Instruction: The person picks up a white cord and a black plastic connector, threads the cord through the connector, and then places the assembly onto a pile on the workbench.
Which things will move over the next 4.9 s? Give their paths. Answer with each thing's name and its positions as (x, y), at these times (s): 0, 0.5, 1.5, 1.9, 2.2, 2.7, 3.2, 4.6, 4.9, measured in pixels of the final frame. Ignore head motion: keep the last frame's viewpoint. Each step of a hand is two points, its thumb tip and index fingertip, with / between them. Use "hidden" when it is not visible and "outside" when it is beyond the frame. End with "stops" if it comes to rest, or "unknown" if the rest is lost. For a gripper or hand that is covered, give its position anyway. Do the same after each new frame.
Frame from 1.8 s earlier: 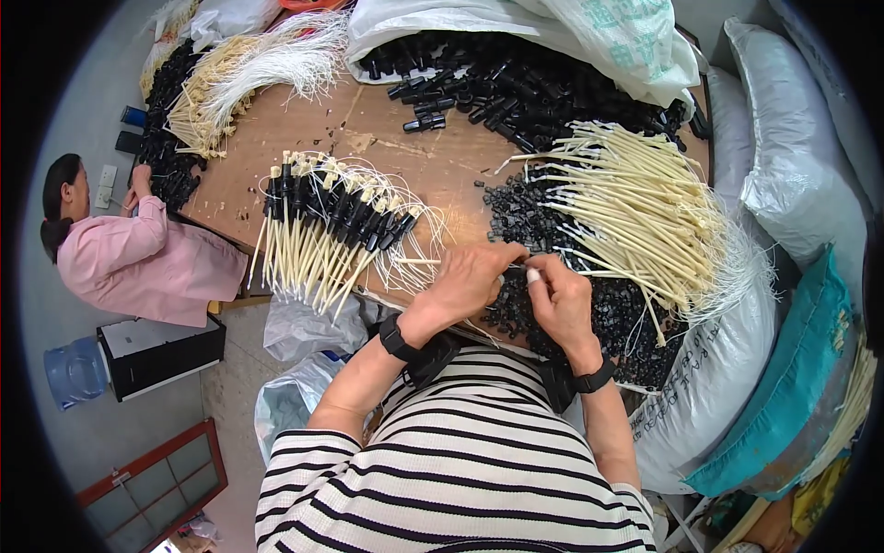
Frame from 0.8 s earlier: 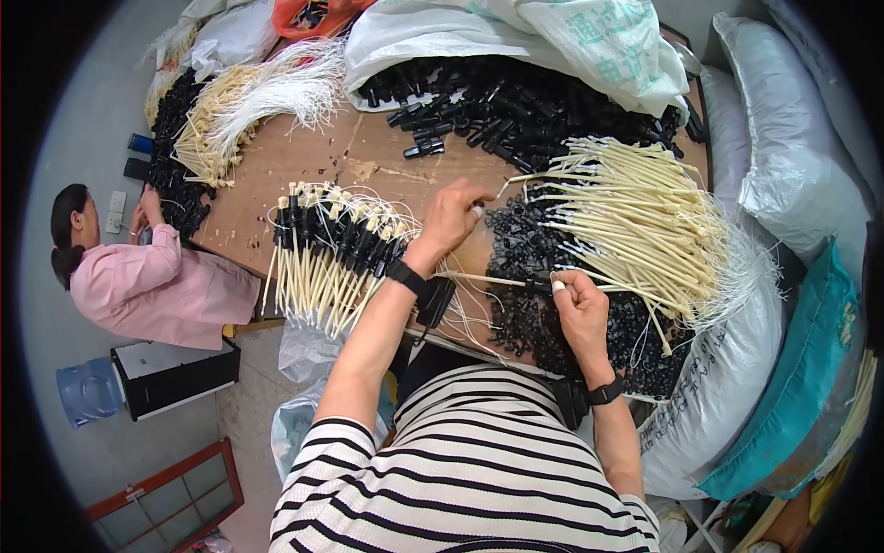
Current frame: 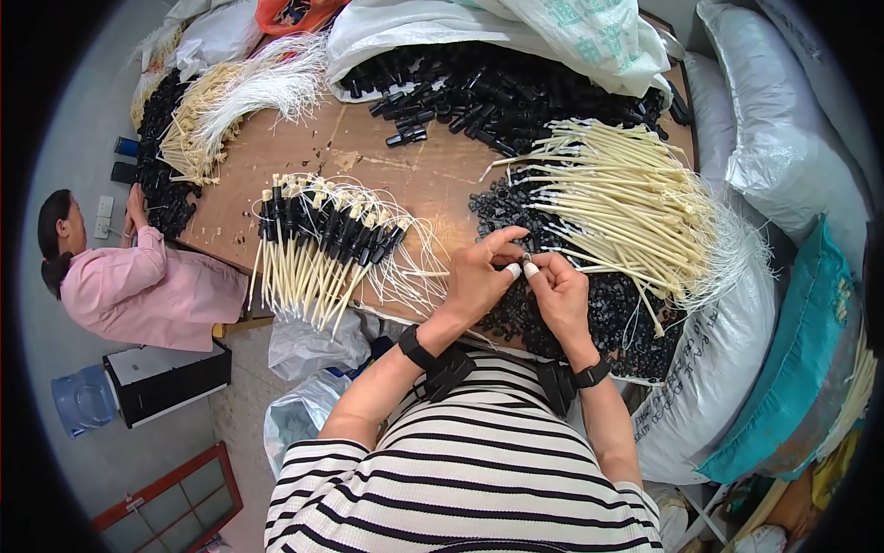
cream rod with white cord: (483, 274) (486, 287) (365, 264) stops
black plastic connector: (522, 271) (523, 283) (386, 245) stops
cream rod with white cord: hidden hidden hidden (605, 268) (538, 238) (516, 282) (445, 270) (459, 269) (473, 280)
black plastic connector: (406, 137) (406, 137) (406, 137) (445, 162) (474, 223) (475, 263) (465, 245) (484, 268) (499, 281)
left hand: (514, 266)/(523, 234) (516, 289)/(535, 260) (395, 202)/(391, 164) (441, 178)/(439, 169) (471, 235)/(481, 210) (473, 252)/(489, 250) (483, 257)/(489, 249) (494, 277)/(498, 265) (490, 272)/(503, 263)
right hand: (528, 265)/(527, 266) (556, 269)/(546, 256) (508, 288)/(510, 268) (627, 279)/(631, 269) (578, 281)/(572, 261) (552, 300)/(550, 261) (537, 300)/(539, 284) (518, 282)/(516, 269) (516, 284)/(512, 271)

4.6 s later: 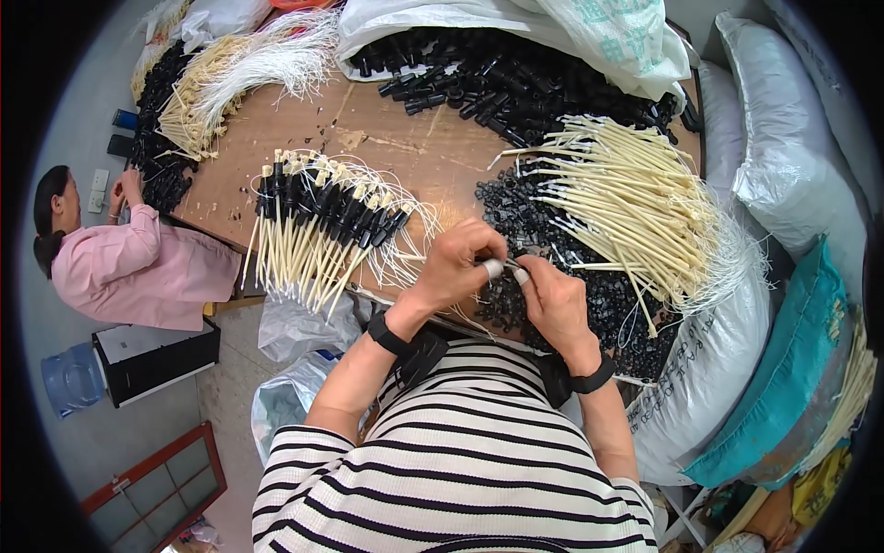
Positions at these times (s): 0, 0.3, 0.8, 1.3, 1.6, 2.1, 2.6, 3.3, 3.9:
cream rod with white cord: (463, 257) (476, 269) (497, 269) (505, 265) (481, 257) (482, 256) (476, 266) (478, 257) (451, 263)
black plastic connector: (490, 259) (505, 272) (534, 274) (540, 270) (522, 260) (517, 260) (513, 262) (523, 259) (507, 268)
small black plastic cap: hidden hidden (467, 192) (479, 199) (532, 253) (527, 257) hidden hidden hidden
left hand: (497, 268)/(503, 256) (493, 262)/(508, 254) (451, 204)/(464, 181) (469, 205)/(477, 196) (527, 256)/(534, 239) (514, 260)/(523, 244) (507, 268)/(520, 244) (513, 260)/(531, 234) (496, 272)/(503, 265)
right hand: (521, 274)/(520, 261) (519, 276)/(515, 263) (549, 267)/(545, 266) (548, 258)/(543, 265) (535, 259)/(529, 255) (533, 263)/(533, 258) (546, 279)/(533, 254) (540, 274)/(538, 261) (520, 277)/(527, 267)

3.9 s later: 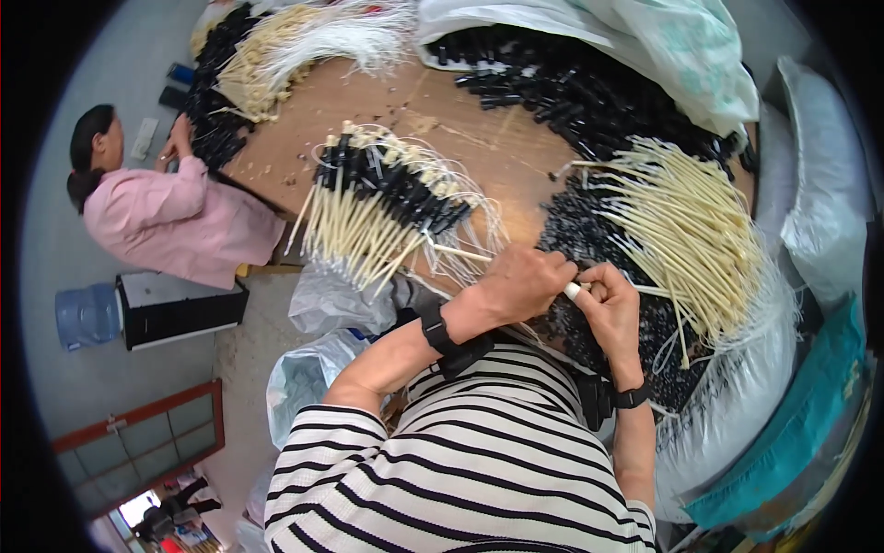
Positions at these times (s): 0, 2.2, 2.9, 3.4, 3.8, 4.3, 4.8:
cream rod with white cord: hidden (572, 239) (534, 275) (463, 274) (463, 233) (520, 266) (533, 264)
black plastic connector: hidden (511, 263) (519, 289) (494, 262) (468, 214) (531, 258) (557, 264)
left hand: (550, 280)/(559, 274) (522, 270)/(535, 269) (518, 299)/(536, 287) (504, 270)/(512, 253) (474, 230)/(469, 225) (536, 277)/(538, 257) (540, 268)/(561, 254)
right hand: (573, 289)/(580, 280) (581, 247)/(591, 227) (551, 253)/(536, 225) (529, 281)/(525, 250) (624, 212)/(616, 188) (559, 290)/(554, 275) (587, 277)/(586, 267)

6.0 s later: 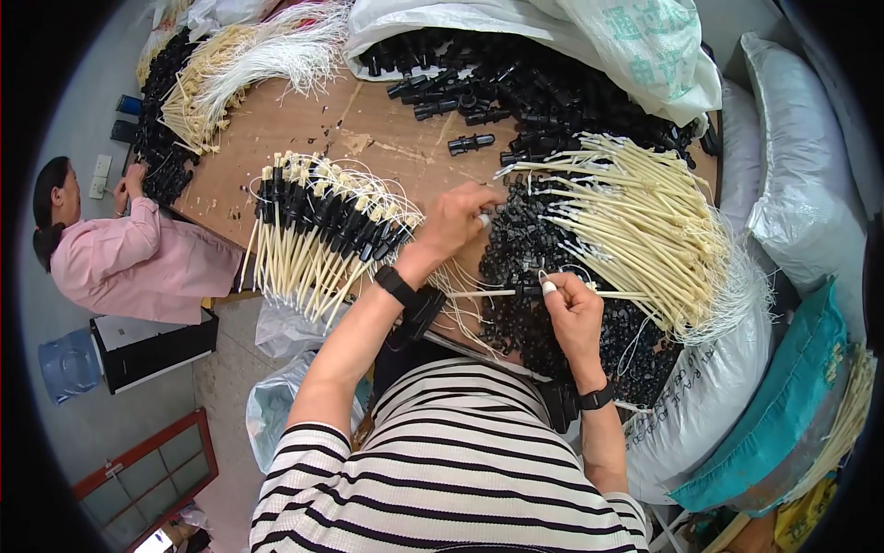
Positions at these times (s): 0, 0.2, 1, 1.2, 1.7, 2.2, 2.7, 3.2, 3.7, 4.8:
cream rod with white cord: (500, 292) (493, 281) (497, 279) (473, 285) (433, 288) (424, 296) (402, 316) (363, 265) stops
black plastic connector: (533, 292) (527, 283) (520, 279) (490, 286) (452, 295) (457, 290) (438, 308) (381, 247) stops
cream rod with white cord: hidden hidden hidden hidden hidden hidden hidden hidden (611, 272) (555, 292)
black plastic connector: (471, 142) (471, 142) (471, 142) (471, 142) (471, 142) (471, 142) (471, 142) (471, 142) (481, 163) (493, 266)
small black plastic cap: (492, 212) (521, 257) hidden hidden hidden hidden hidden hidden hidden hidden
left hand: (479, 216)/(492, 202) (509, 258)/(513, 249) (528, 274)/(530, 264) (510, 269)/(509, 259) (457, 254)/(444, 256) (470, 283)/(467, 268) (441, 290)/(445, 269) (405, 200)/(408, 161) (469, 171)/(487, 161) (495, 267)/(521, 265)
right hand: (546, 284)/(543, 284) (542, 274)/(538, 279) (540, 274)/(538, 269) (521, 270)/(521, 262) (483, 268)/(490, 254) (518, 277)/(498, 254) (494, 279)/(488, 259) (543, 299)/(544, 280) (635, 303)/(632, 295) (580, 307)/(585, 285)

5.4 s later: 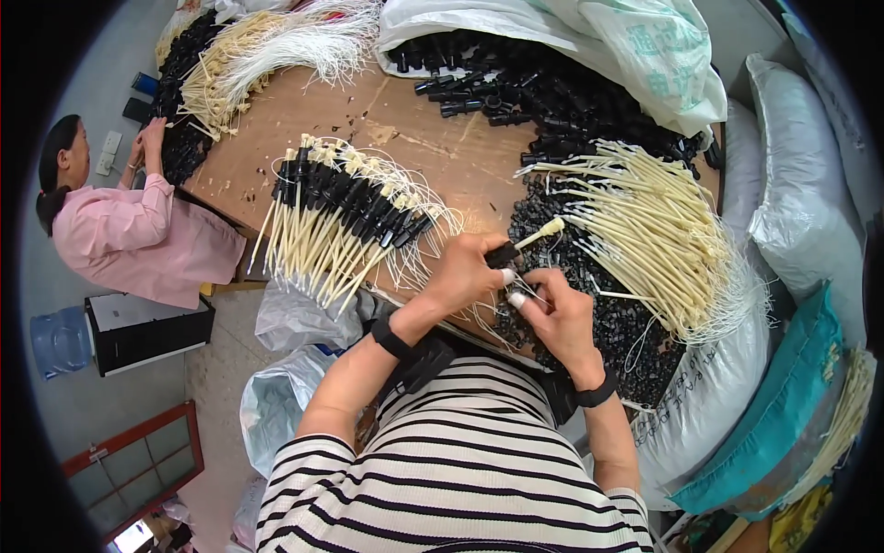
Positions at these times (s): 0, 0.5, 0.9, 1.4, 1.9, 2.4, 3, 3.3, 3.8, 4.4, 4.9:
cream rod with white cord: (486, 264) (479, 274) (482, 287) (486, 327) (500, 321) (485, 310) (460, 293) (457, 293) (408, 292) (415, 294) (415, 296)
black plastic connector: (501, 254) (511, 276) (512, 287) (514, 317) (536, 309) hidden hidden hidden (448, 283) hidden hidden
left hand: (511, 274)/(515, 262) (485, 279)/(512, 261) (501, 287)/(517, 272) (514, 299)/(522, 296) (468, 236)/(476, 216) (529, 275)/(534, 265) (445, 271)/(441, 261) (431, 272)/(427, 270) (449, 291)/(439, 282) (462, 297)/(450, 297) (465, 304)/(457, 298)
right hand: (521, 297)/(524, 282) (531, 285)/(530, 276) (524, 293)/(524, 283) (529, 307)/(523, 299) (547, 297)/(543, 297) (532, 271)/(528, 271) (445, 281)/(451, 265) (452, 289)/(454, 273) (478, 290)/(463, 274) (462, 307)/(459, 308) (466, 308)/(461, 300)

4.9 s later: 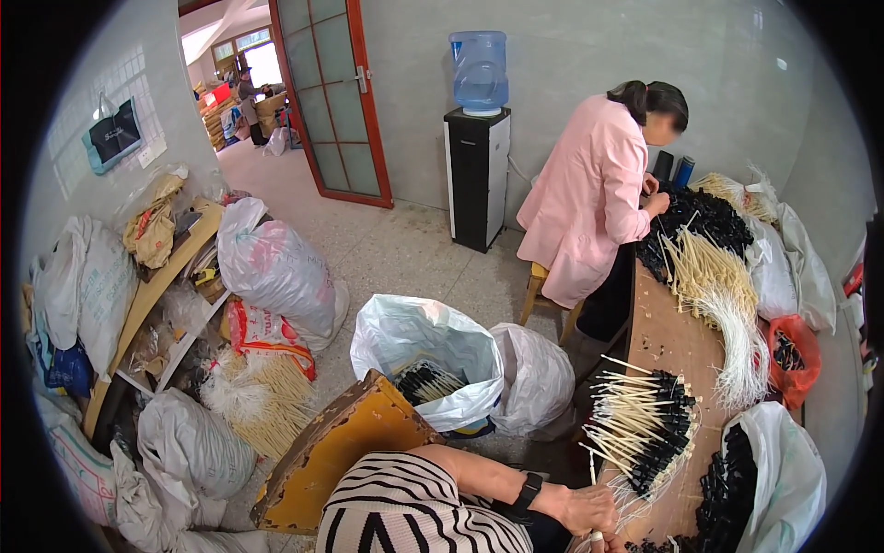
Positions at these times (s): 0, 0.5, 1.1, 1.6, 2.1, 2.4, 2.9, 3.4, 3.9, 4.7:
cream rod with white cord: (595, 496) (592, 497) (588, 500) (585, 501) (584, 495) (582, 497) (580, 498) (586, 472) (652, 380) hidden
left hand: (590, 530)/(594, 525) (589, 529)/(593, 526) (584, 531)/(588, 525) (582, 532)/(587, 528) (579, 531)/(585, 525) (578, 532)/(582, 525) (578, 533)/(582, 527) (599, 500)/(605, 498) (668, 411)/(682, 399) (651, 517)/(658, 521)
right hand: (597, 534)/(596, 528) (595, 532)/(594, 526) (589, 535)/(588, 529) (586, 536)/(588, 530) (586, 532)/(585, 529) (584, 533)/(584, 530) (584, 533)/(585, 528) (602, 543)/(612, 536) outside outside

